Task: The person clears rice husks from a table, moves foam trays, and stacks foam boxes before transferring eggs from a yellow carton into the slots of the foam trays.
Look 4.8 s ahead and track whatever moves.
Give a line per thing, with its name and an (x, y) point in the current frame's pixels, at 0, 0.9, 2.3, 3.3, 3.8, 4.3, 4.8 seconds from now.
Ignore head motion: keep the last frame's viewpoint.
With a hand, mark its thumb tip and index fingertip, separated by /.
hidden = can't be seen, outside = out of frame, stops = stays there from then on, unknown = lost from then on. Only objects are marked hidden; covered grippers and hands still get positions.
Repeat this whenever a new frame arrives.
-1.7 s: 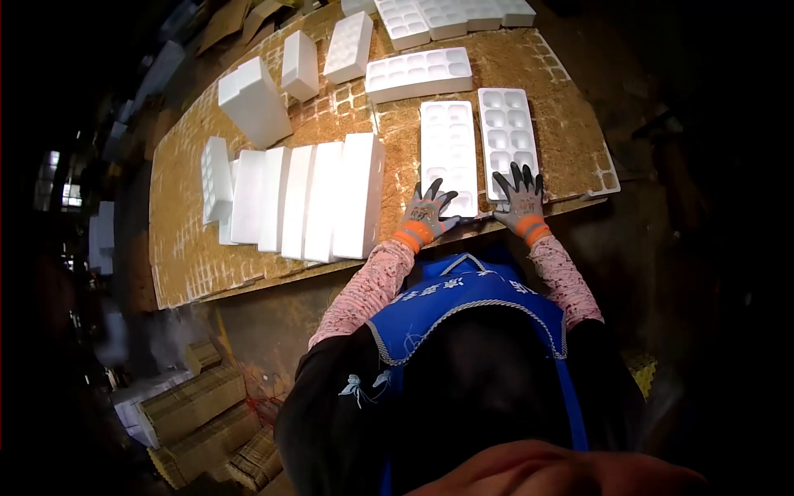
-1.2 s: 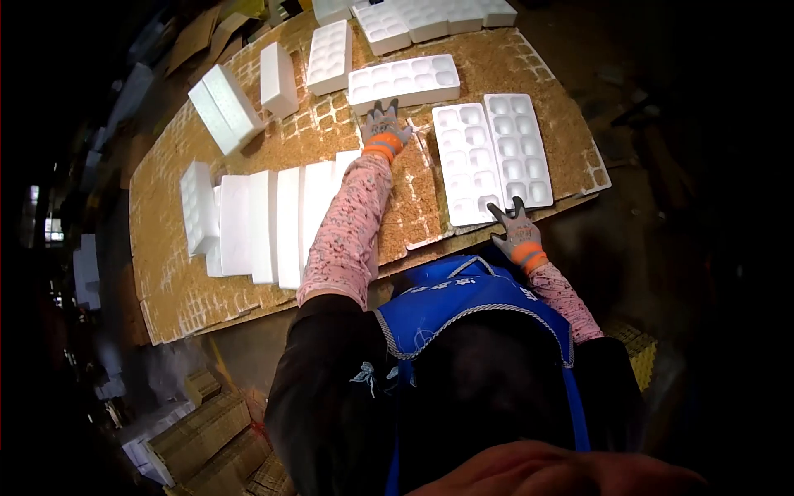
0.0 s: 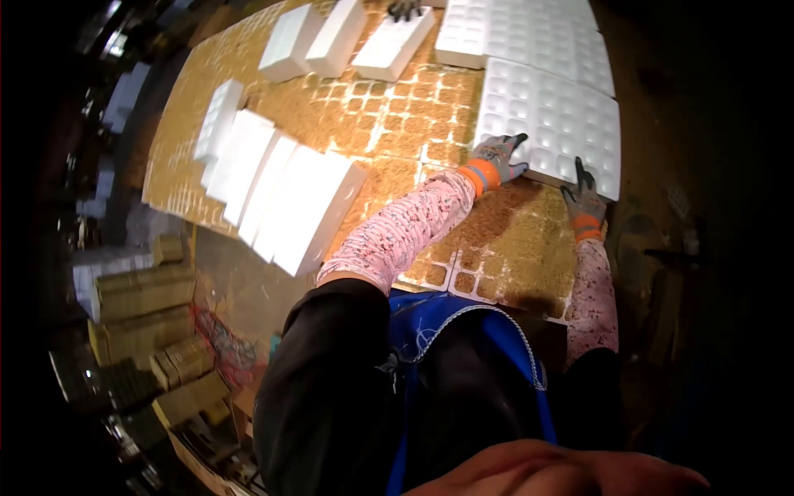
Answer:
white foam tray: (321, 213) (346, 226) (565, 258) (578, 256) stops
white foam tray: (293, 205) (302, 216) (516, 237) (531, 244) stops
white foam tray: (268, 192) (268, 192) (268, 192) (311, 209) (335, 213) (459, 225) (485, 232)
white foam tray: (249, 177) (249, 177) (249, 177) (256, 180) (283, 203) (387, 216) (407, 219)
left hand: (523, 166)/(519, 138) (289, 266)/(281, 239) (428, 322)/(435, 294) (242, 210)/(232, 190) (269, 223)/(259, 191) (359, 255)/(359, 212) (366, 171)/(355, 134)
right hand: (565, 188)/(581, 163) (337, 261)/(368, 238) (515, 322)/(517, 306) (273, 272)/(271, 238) (291, 268)/(285, 238) (402, 285)/(403, 252) (418, 294)/(425, 265)

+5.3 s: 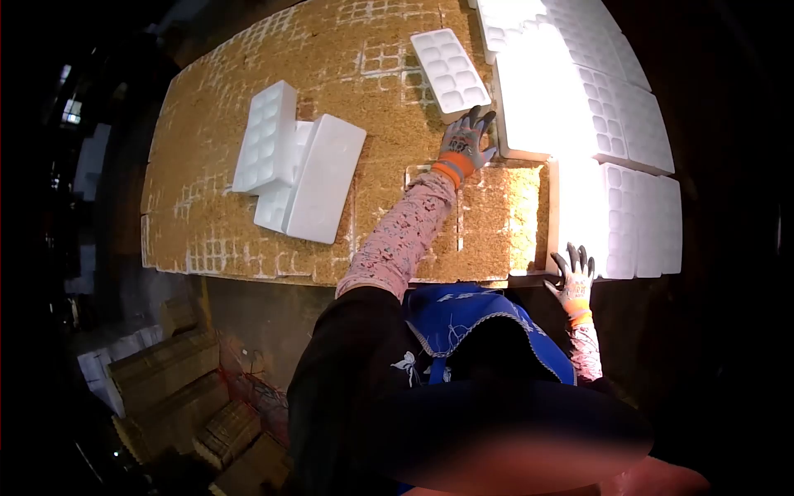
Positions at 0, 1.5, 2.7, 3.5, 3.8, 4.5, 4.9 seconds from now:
white foam tray: (325, 177) (325, 177) (403, 191) (448, 57) (450, 36) (441, 25) (447, 25)
white foam tray: (266, 136) (276, 132) (275, 137) (274, 134) (274, 129) (300, 147) (356, 158)
white foam tray: (449, 72) (431, 57) outside outside outside hidden hidden
left hand: (489, 153)/(479, 119) (304, 173)/(292, 163) (305, 180)/(294, 170) (308, 179)/(294, 168) (309, 174)/(296, 165) (337, 201)/(328, 183) (284, 229)/(282, 199)
right hand: (549, 286)/(555, 256) (463, 111)/(452, 96) (408, 267)/(393, 247) (465, 88)/(458, 83) (469, 59)/(462, 56) (419, 94)/(421, 71) (390, 213)/(375, 202)

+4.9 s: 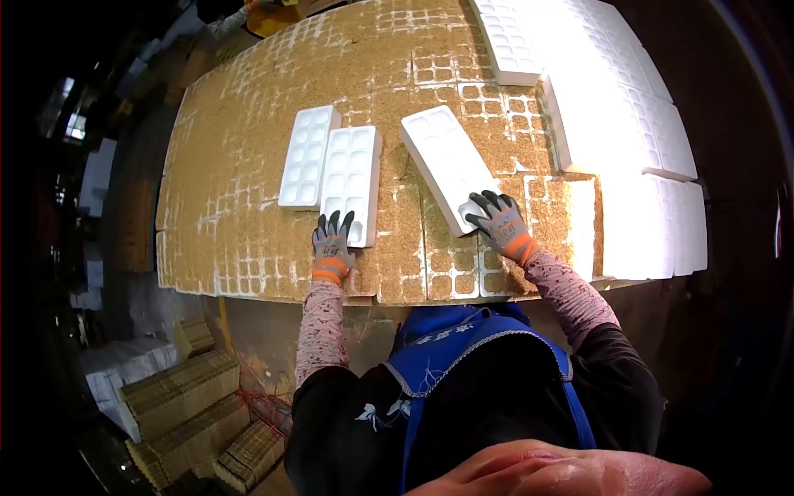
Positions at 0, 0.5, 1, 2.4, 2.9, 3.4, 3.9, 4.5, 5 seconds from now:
white foam tray: (449, 169) (540, 114) (548, 120) hidden hidden hidden hidden hidden hidden
white foam tray: (350, 185) (506, 218) (540, 237) (607, 236) hidden hidden hidden hidden hidden
white foam tray: (309, 156) (309, 156) (309, 156) (601, 274) hidden hidden hidden hidden hidden
left hand: (353, 246)/(351, 212) (509, 285)/(525, 243) (388, 184)/(381, 146) (571, 320)/(575, 305) (554, 370)/(551, 353) (476, 480)/(479, 483) (497, 453)/(500, 452) (436, 447)/(440, 448) (449, 441)/(456, 442)
right hand: (483, 228)/(468, 216) (553, 165)/(547, 149) (518, 296)/(542, 252) (601, 326)/(606, 311) (579, 364)/(578, 352) (468, 407)/(462, 398) (416, 445)/(413, 438) (413, 433)/(412, 427) (417, 429)/(414, 423)

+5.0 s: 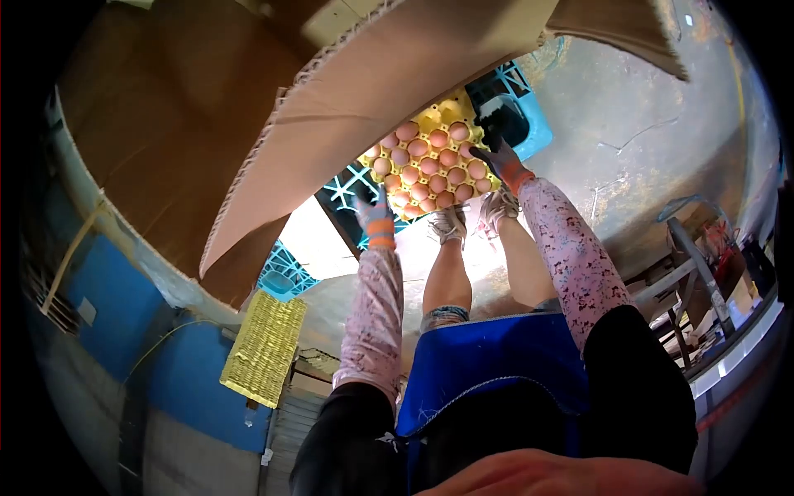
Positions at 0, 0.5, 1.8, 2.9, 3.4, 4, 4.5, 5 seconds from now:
yellow egg carton: (429, 157) (428, 190) (443, 486) (487, 467) stops
handful of brown eggs: hidden hidden hidden hidden hidden (473, 471) (466, 477) (443, 459)
handful of brown eggs: hidden hidden hidden hidden (462, 471) (465, 474) (444, 472) (439, 459)
left hand: (374, 188)/(354, 186) (389, 211)/(385, 206) (459, 494)/(460, 488) (466, 484)/(472, 482) (468, 484)/(474, 483) (467, 481)/(472, 478) (465, 487)/(463, 483) (440, 467)/(444, 466)
right hand: (474, 149)/(481, 131) (476, 192)/(478, 171) outside (459, 484)/(463, 481) (454, 479)/(460, 478) (459, 482)/(464, 479) (445, 479)/(446, 476) (437, 465)/(438, 464)

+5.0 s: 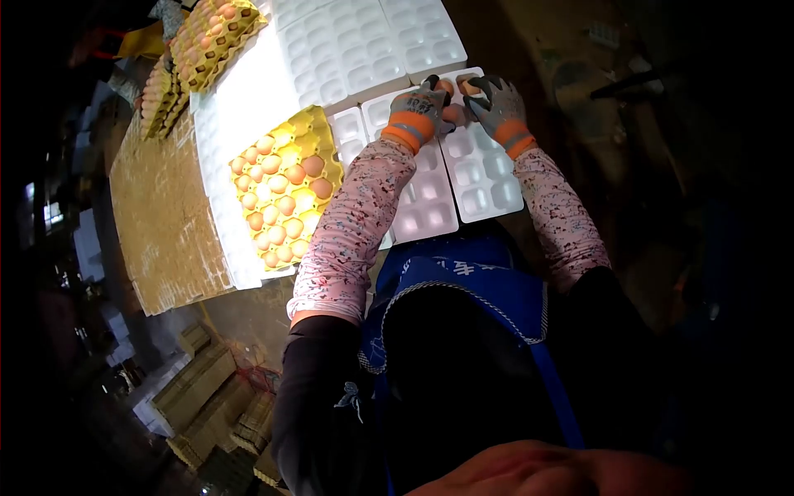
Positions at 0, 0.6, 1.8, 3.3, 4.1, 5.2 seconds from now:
handful of brown eggs: (449, 105) (453, 123) stops
handful of brown eggs: hidden hidden (270, 275) (291, 277) (466, 213) hidden
handful of brown eggs: hidden hidden (307, 239) (357, 197) (495, 181) (494, 174)
left hand: (446, 119)/(440, 99) (369, 166)/(358, 141) (275, 285)/(271, 270) (277, 285)/(294, 264) (451, 231)/(457, 209) (270, 288)/(257, 271)
right hand: (470, 101)/(474, 80) (460, 120)/(466, 99) (294, 269)/(288, 251) (343, 220)/(333, 211) (487, 216)/(479, 201) (269, 267)/(258, 246)

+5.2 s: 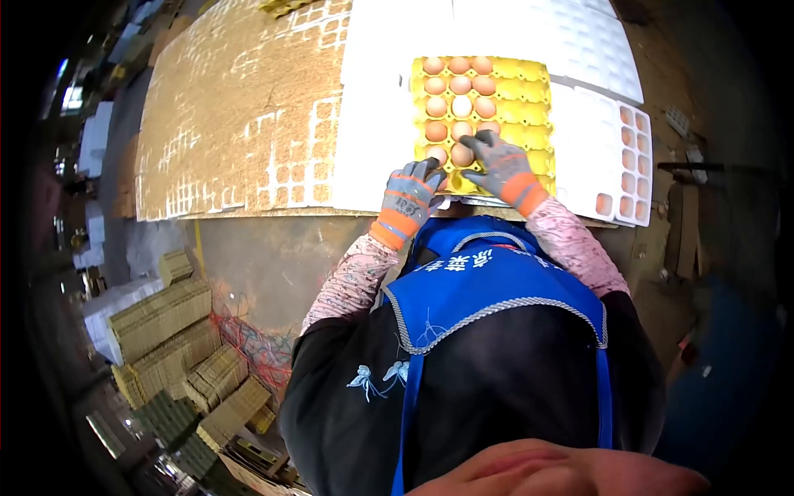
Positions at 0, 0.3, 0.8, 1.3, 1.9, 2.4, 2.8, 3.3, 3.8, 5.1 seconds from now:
handful of brown eggs: (434, 166) (433, 166) (434, 142) (445, 126) (562, 101) (588, 105) (584, 111) stops
handful of brown eggs: (464, 153) (467, 149) (485, 117) (483, 111) (591, 98) (606, 112) stops
handful of brown eggs: hidden hidden hidden hidden hidden hidden (480, 96) (433, 91) (460, 75) (489, 80)
handful of brown eggs: hidden hidden hidden hidden hidden hidden (513, 99) (503, 81) (483, 65) (636, 162)
left hand: (446, 201)/(442, 173) (431, 179)/(425, 156) (439, 163)/(438, 137) (488, 130)/(474, 111) (608, 104)/(596, 92) (617, 131)/(616, 113) (508, 122)/(506, 101) (438, 90)/(434, 81) (467, 97)/(466, 89) (488, 100)/(491, 70)
right hand: (469, 173)/(468, 141) (471, 154)/(474, 130) (494, 133)/(492, 110) (503, 127)/(504, 107) (614, 92)/(606, 83) (625, 120)/(623, 113) (564, 115)/(565, 95) (505, 78)/(499, 72) (487, 81)/(486, 58) (628, 166)/(628, 148)

